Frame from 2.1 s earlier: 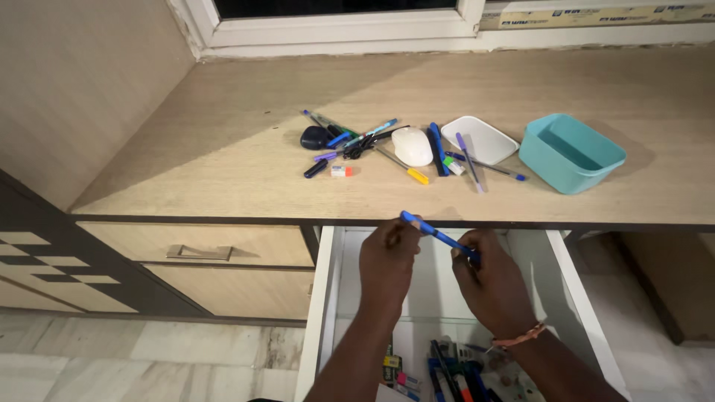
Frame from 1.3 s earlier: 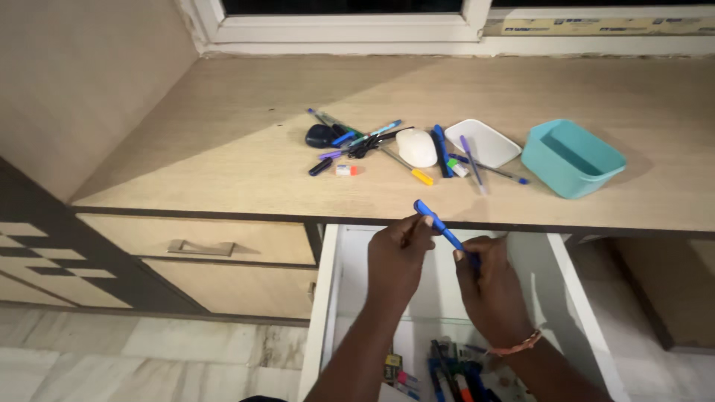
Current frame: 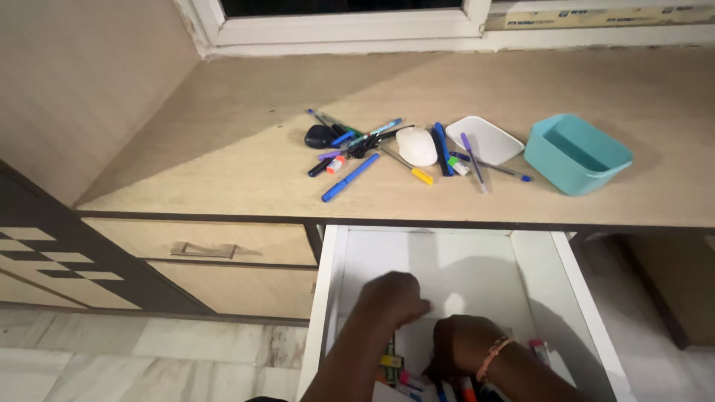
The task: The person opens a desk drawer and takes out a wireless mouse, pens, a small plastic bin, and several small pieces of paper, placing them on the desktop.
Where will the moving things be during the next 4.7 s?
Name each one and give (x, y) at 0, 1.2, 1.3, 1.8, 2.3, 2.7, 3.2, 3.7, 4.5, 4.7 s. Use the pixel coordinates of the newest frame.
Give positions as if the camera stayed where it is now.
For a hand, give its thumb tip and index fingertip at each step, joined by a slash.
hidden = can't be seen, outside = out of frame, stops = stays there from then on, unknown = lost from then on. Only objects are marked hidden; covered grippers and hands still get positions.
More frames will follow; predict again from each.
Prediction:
dark pen with blue cap: hidden (459, 276) (456, 275) (454, 257) (466, 265) (460, 268) (453, 259) (454, 258) (464, 264) (472, 296)
blue pen cap: hidden hidden hidden (426, 244) (427, 240) (430, 245) (423, 233) (427, 231) (453, 250) (448, 245)
left hand: (432, 303)/(404, 317) (442, 353)/(448, 341) (439, 346)/(439, 334) (424, 247)/(426, 244) (410, 230)/(418, 233) (417, 230)/(422, 234) (425, 235)/(423, 243) (427, 233)/(425, 239) (455, 256)/(447, 258) (448, 250)/(440, 254)
right hand: (432, 371)/(461, 365) (462, 249)/(466, 248) (456, 252)/(462, 250) (446, 258)/(448, 250) (456, 271)/(442, 237) (451, 273)/(442, 244) (441, 266)/(459, 247) (443, 268)/(460, 230) (437, 276)/(456, 215) (461, 261)/(458, 221)

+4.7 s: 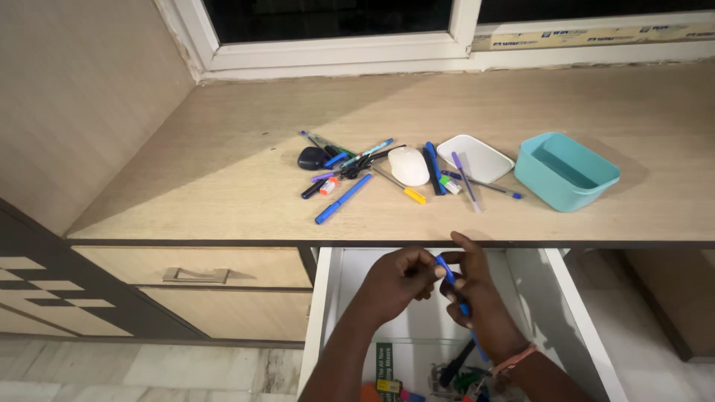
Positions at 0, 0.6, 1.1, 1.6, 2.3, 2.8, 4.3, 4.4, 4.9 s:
dark pen with blue cap: (467, 316) (452, 307) (463, 258) (477, 270) (501, 271) (422, 324) hidden hidden hidden
blue pen cap: (442, 265) (421, 246) (396, 233) (383, 163) stops
black pen: (459, 361) (459, 361) (459, 361) (459, 361) (445, 301) (473, 255) stops
left hand: (442, 271)/(434, 274) (417, 249)/(414, 255) (393, 232)/(393, 245) (424, 267)/(427, 276) (433, 319)/(432, 315) (393, 299)/(383, 297) stops
right hand: (455, 281)/(451, 240) (455, 283)/(443, 263) (454, 263)/(445, 248) (483, 268)/(459, 253) (506, 257)/(480, 247) (420, 354)/(412, 345) outside/(382, 400) (410, 384)/(399, 380) outside/(390, 393)

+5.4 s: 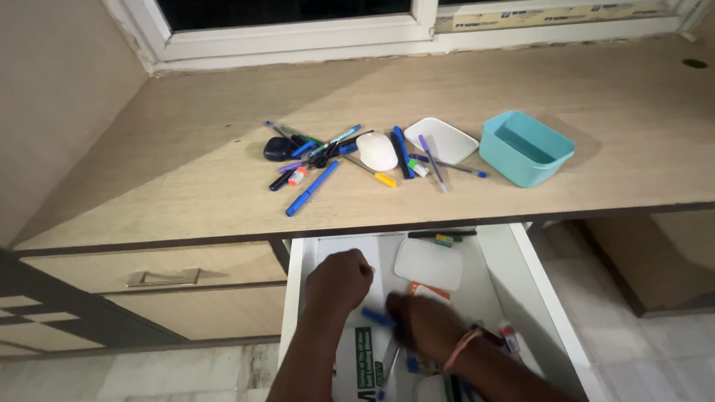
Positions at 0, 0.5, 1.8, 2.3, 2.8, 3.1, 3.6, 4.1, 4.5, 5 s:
dark pen with blue cap: hidden (467, 182) (453, 180) (455, 178) (457, 178) (456, 172) (450, 165) (444, 158) (439, 169) (373, 174)
blue capped pen: (380, 318) (439, 182) (417, 155) (422, 155) (422, 156) (421, 152) (418, 153) (406, 151) stops
black pen: hidden hidden hidden (421, 320) (370, 178) (366, 178) (359, 179) (337, 187) (319, 193) (296, 202)
left hand: (370, 269)/(363, 271) (360, 253)/(357, 258) (444, 367)/(428, 347) (422, 287)/(423, 281) (376, 184)/(378, 169) (359, 177)/(362, 165) (356, 187)/(357, 174) (362, 188)/(362, 176) (359, 192)/(361, 177) (355, 190)/(355, 173)
right hand: (395, 328)/(396, 315) (456, 191)/(452, 175) (442, 186)/(442, 160) (444, 185)/(445, 157) (446, 189)/(446, 162) (448, 183)/(449, 160) (446, 175)/(433, 155) (454, 180)/(444, 144) (439, 183)/(423, 169) (373, 185)/(374, 173)

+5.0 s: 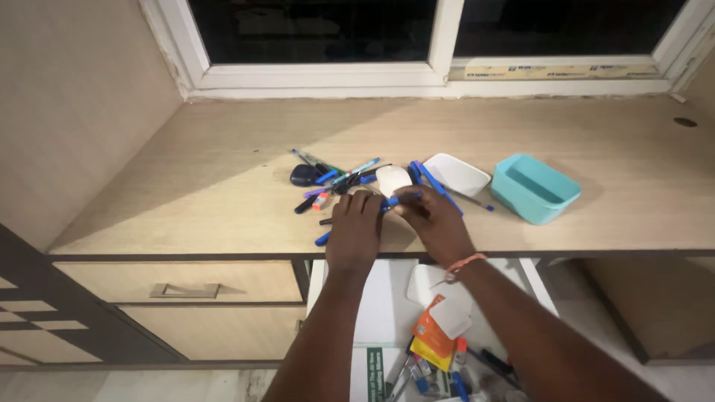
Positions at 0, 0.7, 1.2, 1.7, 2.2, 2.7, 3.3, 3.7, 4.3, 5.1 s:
dark pen with blue cap: (398, 200) (391, 192) (403, 201) (408, 201) (411, 207) (405, 199) (415, 203) (390, 202) stops
black pen: (326, 221) (326, 221) (326, 221) (326, 221) (326, 221) (326, 221) (368, 216) (395, 213) (397, 217) (390, 216)
left hand: (378, 214)/(379, 199) (376, 212)/(369, 202) (374, 223)/(380, 205) (375, 218)/(383, 200) (379, 223)/(385, 201) (383, 218)/(377, 205) (377, 218)/(392, 199) (384, 221)/(391, 195) (387, 224)/(390, 202) (382, 223)/(384, 197)
right hand: (397, 210)/(397, 199) (482, 354)/(479, 348) (444, 316)/(447, 316) (453, 201)/(450, 198) (438, 213)/(433, 206) (445, 207)/(442, 196) (434, 213)/(432, 204) (431, 214)/(429, 208) (415, 227)/(409, 215) (419, 222)/(424, 205)

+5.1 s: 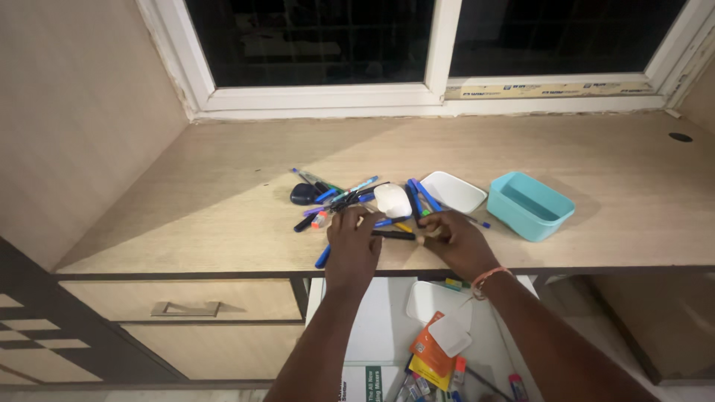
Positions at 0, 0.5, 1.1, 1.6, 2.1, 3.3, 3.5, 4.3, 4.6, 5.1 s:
black pen: hidden hidden (437, 282) (437, 286) (436, 290) (436, 291) (465, 249) (427, 219) (433, 221) (433, 221)
orange packet with small white square piece: (444, 341) (444, 341) (444, 341) (444, 341) (444, 341) (444, 341) (444, 341) (444, 341) (463, 356) (482, 367)
left hand: (381, 241)/(383, 216) (401, 285)/(409, 276) (410, 371)/(406, 354) (405, 369)/(402, 352) (401, 339)/(403, 340) (409, 350)/(398, 338) (412, 353)/(402, 340) (420, 367)/(410, 356) (443, 352)/(426, 353) (471, 337)/(436, 350)
right hand: (418, 240)/(422, 223) (433, 227)/(430, 230) (438, 255)/(438, 248) (425, 301)/(424, 295) (452, 301)/(440, 280) (442, 294)/(444, 283) (480, 260)/(495, 243) (440, 251)/(438, 224) (453, 274)/(460, 240) (483, 287)/(486, 266)

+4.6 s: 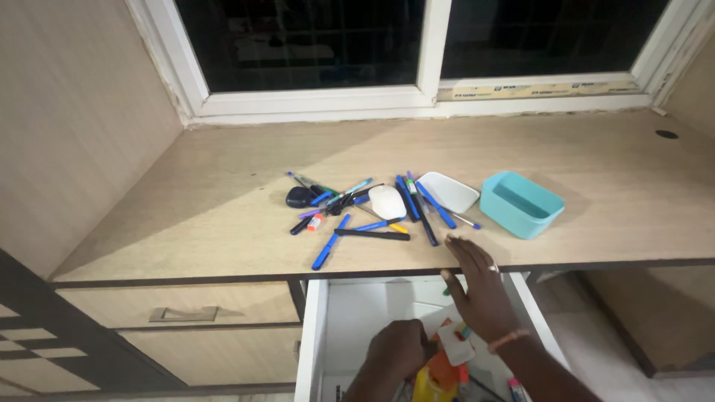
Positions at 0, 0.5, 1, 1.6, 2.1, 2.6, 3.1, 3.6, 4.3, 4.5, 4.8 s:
orange packet with small white square piece: (451, 348) (462, 354) (447, 342) (317, 241) (260, 227) stops
white rectangular plastic lid: (430, 314) (430, 314) (430, 314) (430, 314) (430, 314) (430, 314) (430, 314) (436, 333) (509, 212) (542, 195) (530, 197)
left hand: (436, 348)/(421, 350) (463, 333)/(429, 346) (443, 339)/(430, 335) (303, 241)/(303, 246) (248, 228)/(240, 234) (313, 253)/(297, 229) (404, 332)/(403, 315) (414, 343)/(398, 313) (400, 323)/(384, 297) stops
right hand: (444, 272)/(450, 239) (472, 283)/(475, 263) (469, 286)/(470, 268) (468, 287)/(467, 269) (461, 285)/(463, 270) (443, 312)/(443, 296) (441, 343)/(443, 307) (438, 339)/(441, 309) (524, 217)/(525, 210) (555, 198)/(561, 192) (552, 196)/(554, 194)

